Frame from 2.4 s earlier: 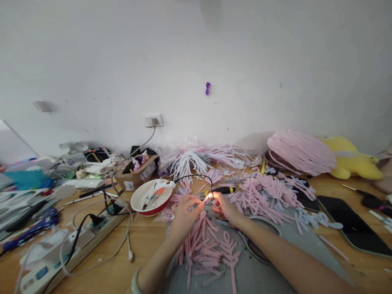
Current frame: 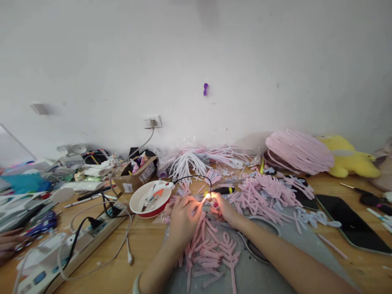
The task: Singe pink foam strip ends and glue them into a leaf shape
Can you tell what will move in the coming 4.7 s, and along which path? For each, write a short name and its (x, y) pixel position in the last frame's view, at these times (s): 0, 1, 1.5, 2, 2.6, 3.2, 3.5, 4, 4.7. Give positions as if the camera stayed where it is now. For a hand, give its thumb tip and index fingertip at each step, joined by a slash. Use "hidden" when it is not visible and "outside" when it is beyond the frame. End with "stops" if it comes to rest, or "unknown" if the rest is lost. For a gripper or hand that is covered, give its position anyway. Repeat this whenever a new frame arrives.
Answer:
right hand: (212, 193)/(212, 206) (209, 193)/(216, 211) (211, 194)/(216, 211) (212, 192)/(215, 209) (217, 187)/(220, 208) (210, 194)/(216, 213) (210, 194)/(215, 212) (210, 194)/(216, 213) (212, 189)/(216, 211)

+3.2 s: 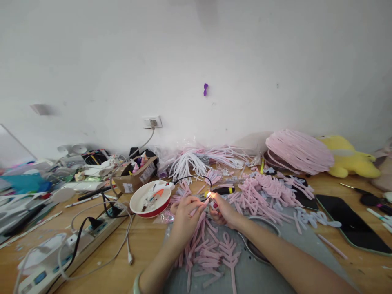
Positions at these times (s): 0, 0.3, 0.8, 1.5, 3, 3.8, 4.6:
small white lighter: (214, 203) (213, 203) (212, 204) (214, 203) (231, 196) (231, 180) (212, 193)
left hand: (204, 205)/(206, 209) (203, 204)/(204, 209) (200, 203)/(203, 204) (200, 201)/(203, 206) (209, 212)/(207, 223) (203, 205)/(206, 216) (205, 207)/(207, 213)
right hand: (210, 195)/(216, 213) (209, 195)/(215, 212) (210, 194)/(216, 213) (212, 190)/(216, 212) (234, 201)/(231, 201) (225, 183)/(227, 185) (206, 200)/(208, 201)

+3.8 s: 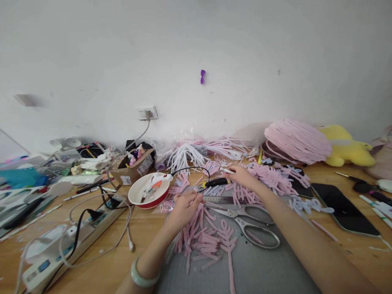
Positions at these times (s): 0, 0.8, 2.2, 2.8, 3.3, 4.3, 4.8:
small white lighter: (229, 171) (210, 183) (214, 190) (213, 192) stops
short pink fuzzy strip: hidden (207, 200) (201, 192) stops
right hand: (223, 174)/(225, 176) (204, 191)/(206, 191) (212, 177)/(210, 194) (210, 182)/(212, 199) stops

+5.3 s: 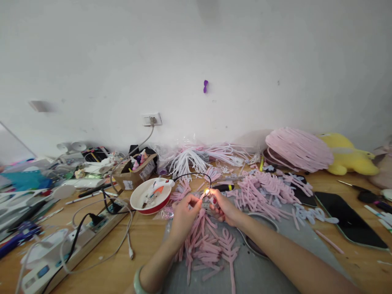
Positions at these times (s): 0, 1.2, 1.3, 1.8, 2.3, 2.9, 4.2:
small white lighter: (212, 199) (211, 200) (211, 200) (213, 200) (214, 200) (212, 199) (216, 189)
left hand: (201, 201)/(201, 207) (196, 203)/(197, 209) (196, 203)/(197, 209) (202, 200)/(201, 208) (204, 201)/(204, 209) (203, 201)/(204, 209) (203, 199)/(205, 198)
right hand: (209, 190)/(212, 206) (208, 191)/(212, 208) (209, 190)/(212, 207) (212, 187)/(214, 207) (211, 191)/(215, 206) (209, 191)/(213, 207) (207, 199)/(210, 198)

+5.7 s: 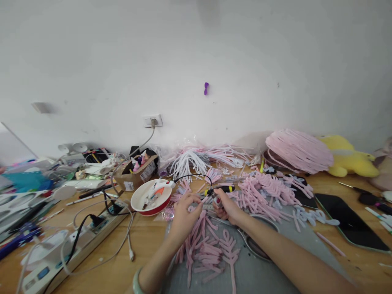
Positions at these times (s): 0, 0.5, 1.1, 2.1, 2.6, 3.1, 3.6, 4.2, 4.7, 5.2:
right hand: (214, 189)/(217, 207) (213, 186)/(211, 207) (214, 187)/(210, 199) (211, 193)/(215, 210) (213, 193)/(218, 209) (212, 195)/(215, 211) stops

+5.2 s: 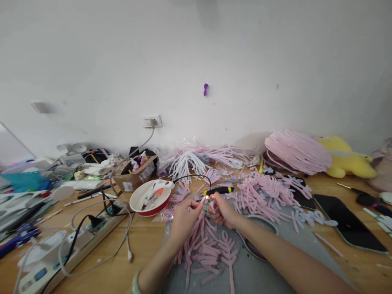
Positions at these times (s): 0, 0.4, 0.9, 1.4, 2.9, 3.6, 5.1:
left hand: (201, 204)/(201, 210) (202, 204)/(202, 211) (202, 204)/(201, 211) (201, 200)/(203, 205) (207, 205)/(213, 212) (206, 204)/(202, 212) (207, 207)/(201, 214)

